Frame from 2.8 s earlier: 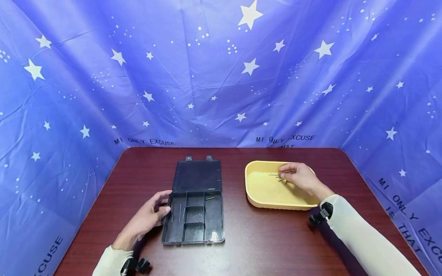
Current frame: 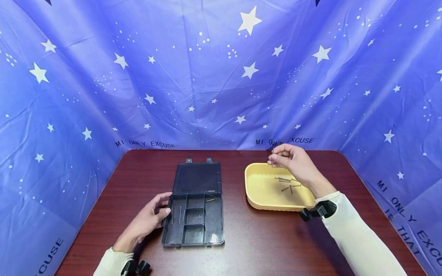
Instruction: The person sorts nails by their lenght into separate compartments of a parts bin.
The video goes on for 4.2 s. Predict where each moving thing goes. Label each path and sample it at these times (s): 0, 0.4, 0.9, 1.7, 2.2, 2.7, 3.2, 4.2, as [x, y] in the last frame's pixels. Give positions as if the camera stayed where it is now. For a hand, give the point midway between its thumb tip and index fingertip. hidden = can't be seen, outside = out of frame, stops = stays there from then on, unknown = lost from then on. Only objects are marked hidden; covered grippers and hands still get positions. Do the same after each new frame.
long silver nail: [272, 157] [270, 152] [257, 162] [200, 185] [181, 211] [178, 220] stops
right hand: [275, 157] [273, 152] [260, 160] [201, 185] [185, 200] [192, 197] [216, 182] [275, 173]

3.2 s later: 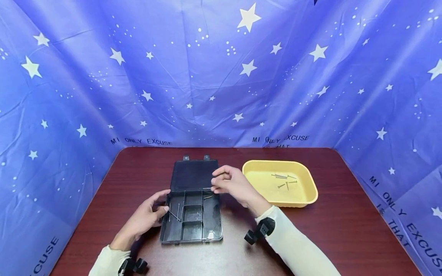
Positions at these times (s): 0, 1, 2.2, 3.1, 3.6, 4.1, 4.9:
short nail: [281, 186] [281, 186] [281, 186] [276, 176] [272, 168] [266, 155] [260, 150]
right hand: [215, 180] [272, 170] [282, 187] [279, 174] [275, 165] [270, 154] [263, 150]

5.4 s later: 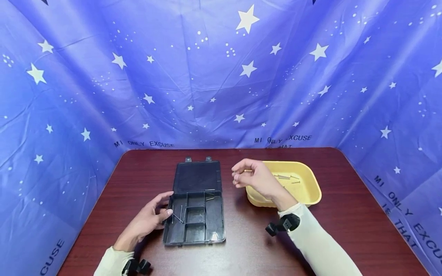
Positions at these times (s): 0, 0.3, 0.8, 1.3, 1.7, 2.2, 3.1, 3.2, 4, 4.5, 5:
short nail: [234, 177] [221, 197] [209, 213] stops
short nail: [286, 190] [286, 190] [286, 190] [286, 190] hidden hidden [284, 188] [284, 188] [278, 178] [276, 168] [267, 158]
right hand: [236, 176] [224, 195] [220, 202] [231, 195] [251, 182] [280, 173] [287, 188] [287, 188] [283, 177] [279, 166] [270, 157]

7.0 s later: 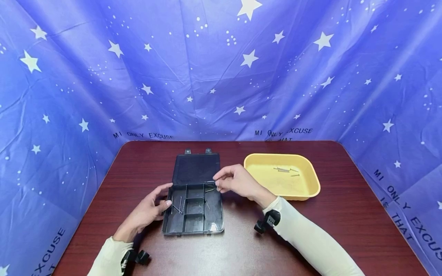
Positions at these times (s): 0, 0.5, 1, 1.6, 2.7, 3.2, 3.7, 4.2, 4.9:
short nail: [216, 185] [209, 203] stops
long silver nail: [280, 169] [280, 169] [280, 169] [280, 169] [280, 169] [282, 175] [282, 168] [283, 166] [271, 151]
right hand: [218, 183] [218, 190] [230, 180] [268, 167] [284, 173] [284, 175] [283, 169] [283, 160] [273, 146]

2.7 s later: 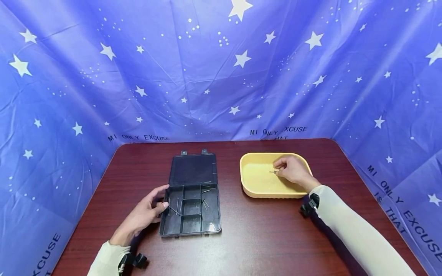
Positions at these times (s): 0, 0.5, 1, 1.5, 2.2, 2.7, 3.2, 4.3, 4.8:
long silver nail: [276, 172] [277, 173] [277, 166] [277, 164] [265, 150] [262, 146] [252, 150] [181, 192] [178, 200]
right hand: [279, 171] [279, 174] [279, 168] [278, 159] [267, 145] [265, 140] [254, 145] [181, 183] [178, 189]

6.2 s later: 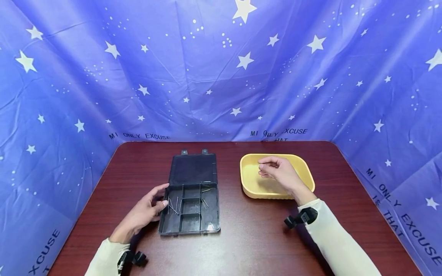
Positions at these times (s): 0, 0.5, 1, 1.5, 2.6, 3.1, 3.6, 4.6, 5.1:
long silver nail: [277, 170] [277, 170] [277, 170] [275, 171] [275, 159] [264, 147] [254, 143] [219, 158] [182, 183]
right hand: [264, 165] [280, 161] [279, 171] [279, 175] [278, 155] [267, 142] [258, 137] [222, 154] [184, 178]

